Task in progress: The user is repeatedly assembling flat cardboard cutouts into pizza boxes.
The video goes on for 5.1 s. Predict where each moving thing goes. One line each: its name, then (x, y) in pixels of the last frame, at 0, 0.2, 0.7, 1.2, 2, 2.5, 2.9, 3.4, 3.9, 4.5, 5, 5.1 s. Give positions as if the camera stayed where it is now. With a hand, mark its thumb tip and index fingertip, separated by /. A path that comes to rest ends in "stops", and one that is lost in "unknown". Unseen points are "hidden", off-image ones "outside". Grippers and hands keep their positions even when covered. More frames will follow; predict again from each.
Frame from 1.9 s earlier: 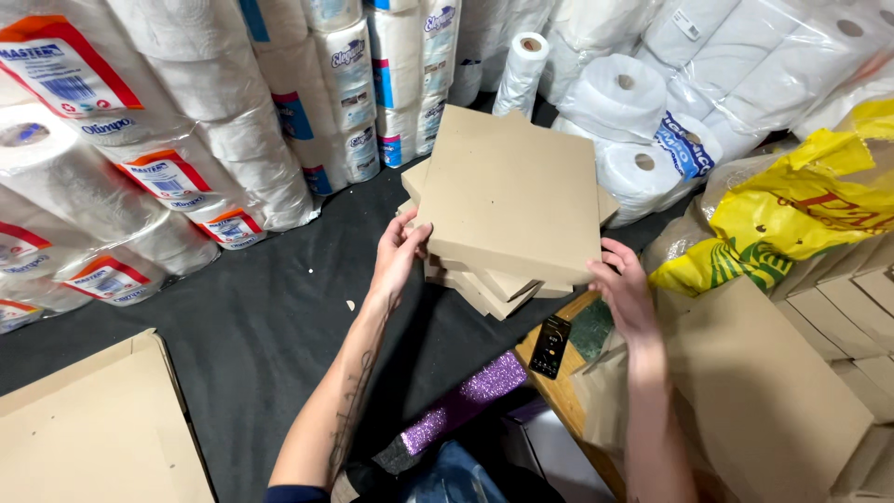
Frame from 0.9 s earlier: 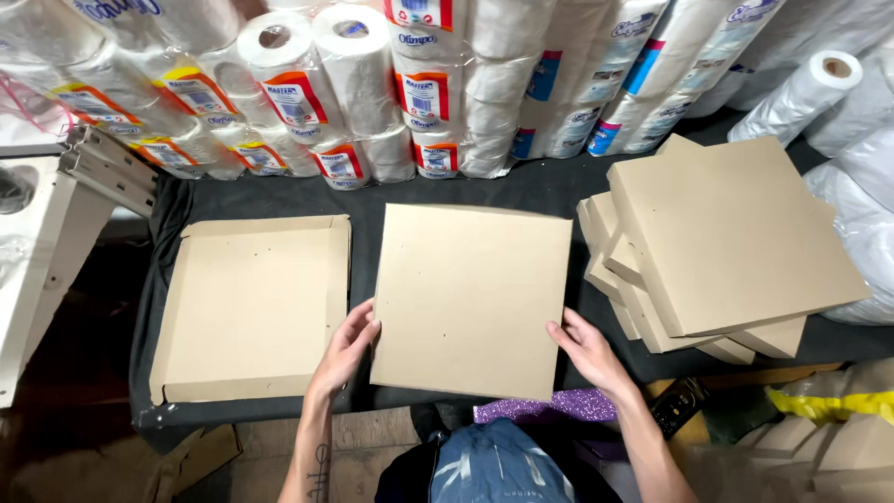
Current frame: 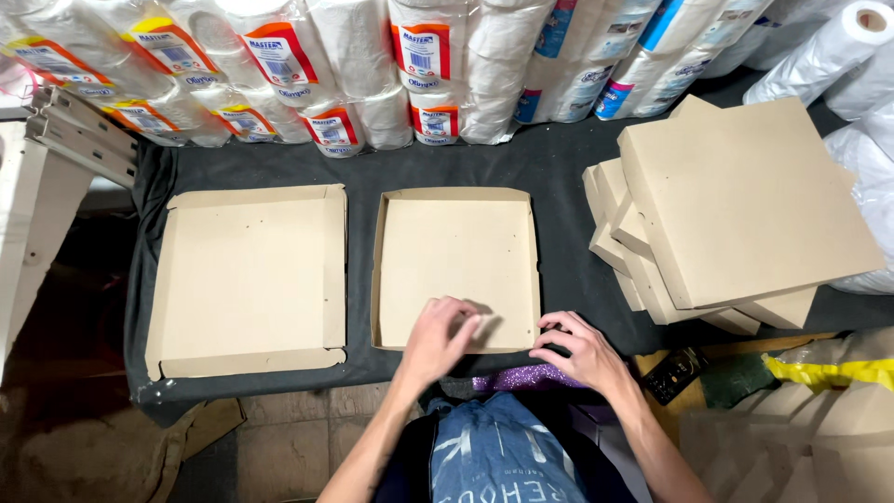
brown cardboard pizza box tray: (455, 268) (456, 267) (457, 266) (458, 266) (455, 250) (446, 250) (455, 254) (470, 253) (446, 244) (461, 255) (468, 248) (458, 242)
left hand: (469, 309)/(470, 305) (523, 350)/(505, 348) (522, 344)/(504, 349) (518, 342)/(504, 344) (460, 346)/(447, 337) (497, 329)/(486, 333) (485, 341)/(474, 333) (428, 346)/(419, 333) (491, 330)/(481, 333) (453, 336)/(447, 331) (431, 342)/(417, 324) (452, 342)/(437, 330)
right hand: (533, 353)/(537, 346) (536, 352)/(536, 350) (541, 349)/(532, 349) (533, 348)/(535, 348) (487, 367)/(484, 358) (517, 340)/(514, 336) (539, 342)/(540, 339) (517, 346)/(510, 349) (513, 340)/(510, 335) (549, 337)/(550, 333) (517, 341)/(512, 339) (487, 360)/(487, 352)

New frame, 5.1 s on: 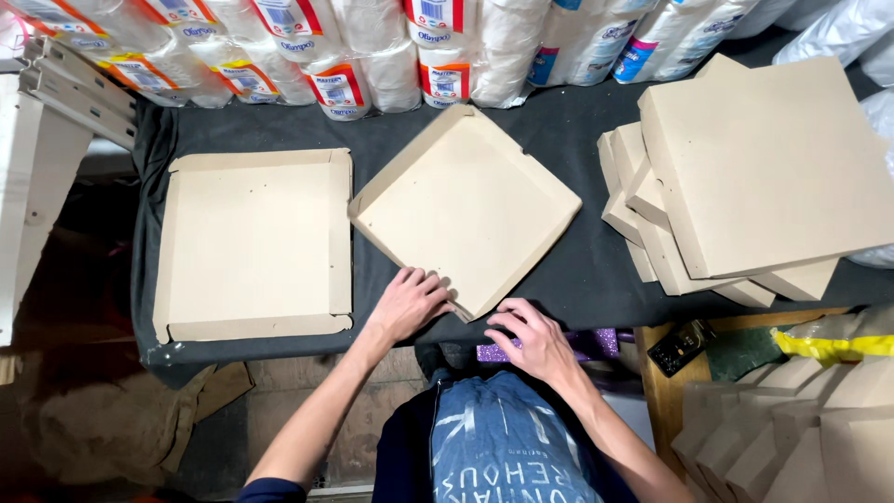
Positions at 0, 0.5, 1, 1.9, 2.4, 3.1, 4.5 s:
brown cardboard pizza box tray: (465, 211) (458, 210) (455, 217) (465, 245) (231, 265) (185, 248) (208, 232)
left hand: (458, 312)/(443, 300) (495, 302)/(488, 302) (470, 309)/(473, 304) (343, 321)/(354, 318) (177, 304)/(169, 285) (152, 291)/(146, 282) (190, 189)/(160, 195)
right hand: (494, 330)/(493, 322) (509, 310)/(510, 310) (536, 321)/(537, 319) (533, 256)/(590, 202) (392, 259)/(404, 225) (309, 267)/(344, 228) (315, 260)/(352, 242)

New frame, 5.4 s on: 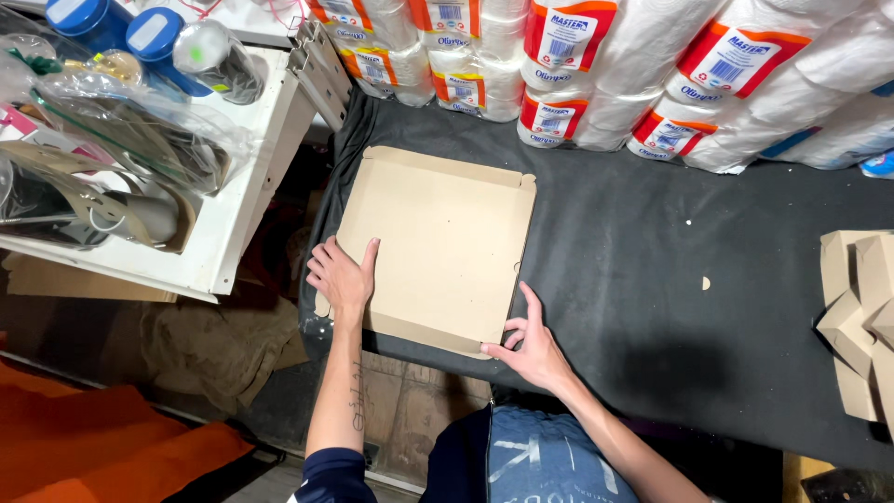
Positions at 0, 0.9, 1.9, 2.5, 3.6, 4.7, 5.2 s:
brown cardboard pizza box tray: (430, 247) (431, 250) (472, 256) stops
brown cardboard pizza box tray: hidden hidden outside outside (685, 310) (703, 312) (706, 321)
left hand: (378, 242)/(335, 241) (374, 243)/(343, 227) outside (792, 379)/(772, 308) (549, 293)/(564, 262) (705, 397)/(687, 392) (574, 373)/(570, 352)
right hand: (488, 347)/(526, 285) (481, 343)/(475, 309) outside outside (761, 364)/(756, 331) (730, 411)/(725, 408) (773, 405)/(769, 397)

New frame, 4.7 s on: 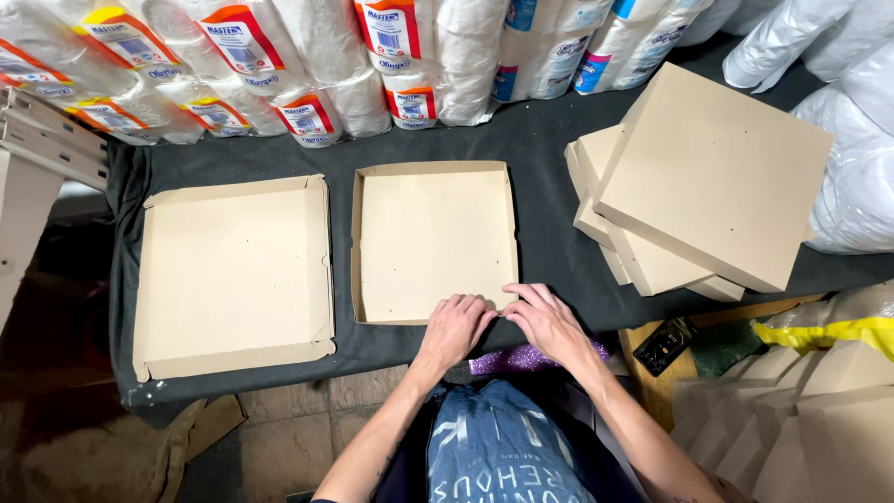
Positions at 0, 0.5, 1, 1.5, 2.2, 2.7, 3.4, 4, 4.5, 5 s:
brown cardboard pizza box tray: (434, 243) (447, 249) (438, 230) (440, 234) (436, 226) (433, 224) (448, 234) (441, 220) (436, 224) (437, 243)
left hand: (491, 314)/(481, 316) (392, 338)/(385, 321) (481, 318)/(469, 318) (470, 320)/(463, 313) (463, 321)/(451, 315) (478, 308)/(471, 312) (356, 319)/(375, 289) (472, 313)/(459, 312) (468, 316)/(462, 318) (404, 328)/(423, 318)
right hand: (510, 318)/(510, 317) (544, 299)/(541, 294) (495, 326)/(493, 321) (522, 323)/(524, 322) (480, 341)/(481, 331) (491, 316)/(493, 315) (543, 309)/(544, 309) (480, 331)/(481, 321) (504, 323)/(505, 321) (545, 276)/(562, 250)

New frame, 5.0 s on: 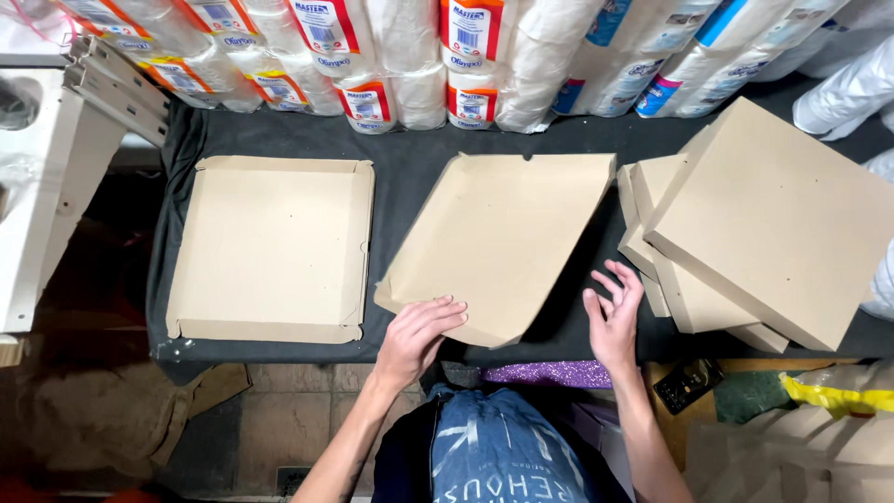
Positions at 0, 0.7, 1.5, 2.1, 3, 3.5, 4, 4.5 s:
brown cardboard pizza box tray: (496, 245) (379, 299) (287, 246) stops
brown cardboard pizza box tray: (773, 221) (773, 221) (773, 221) (773, 221) (773, 221) (773, 221) (773, 221) (756, 236)
left hand: (449, 324)/(469, 317) (288, 335)/(259, 296) (186, 243)/(158, 266) (192, 279)/(159, 287) (198, 248)/(179, 236) (324, 258)/(311, 230) (637, 249)/(627, 229) (636, 230)/(627, 218)
right hand: (593, 293)/(614, 269) (467, 267)/(467, 264) (337, 262)/(373, 242) (337, 293)/(360, 246) (329, 286)/(338, 250) (480, 272)/(479, 259) (870, 349)/outside (837, 329)/(829, 332)

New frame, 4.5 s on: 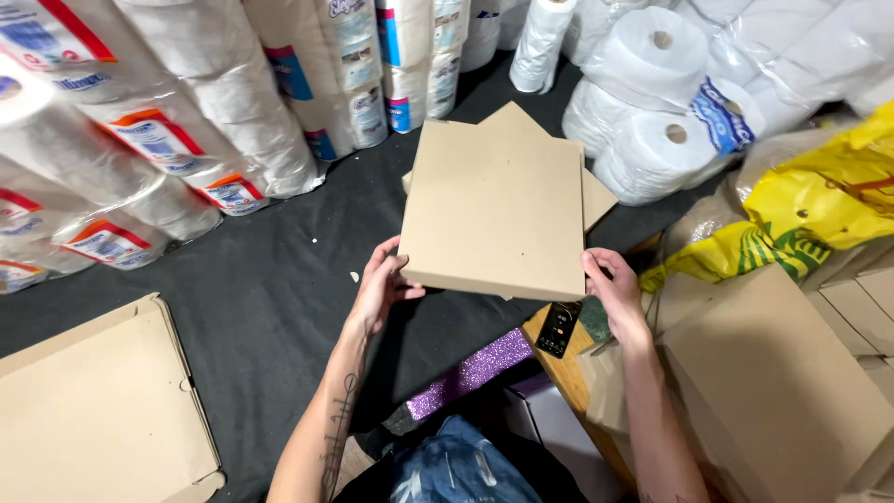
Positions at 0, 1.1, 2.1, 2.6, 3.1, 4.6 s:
brown cardboard pizza box tray: (496, 210) (316, 341) (302, 320) (308, 318) (315, 309) (304, 306)
left hand: (404, 251)/(401, 241) (207, 414)/(201, 354) (377, 365)/(370, 373) (361, 386)/(354, 390) (316, 424)/(295, 417) (295, 431)/(285, 418)
right hand: (587, 251)/(590, 253) (396, 314)/(387, 300) (396, 364)/(393, 366) (409, 358)/(411, 356) (391, 362)/(385, 360) (380, 377)/(369, 379)

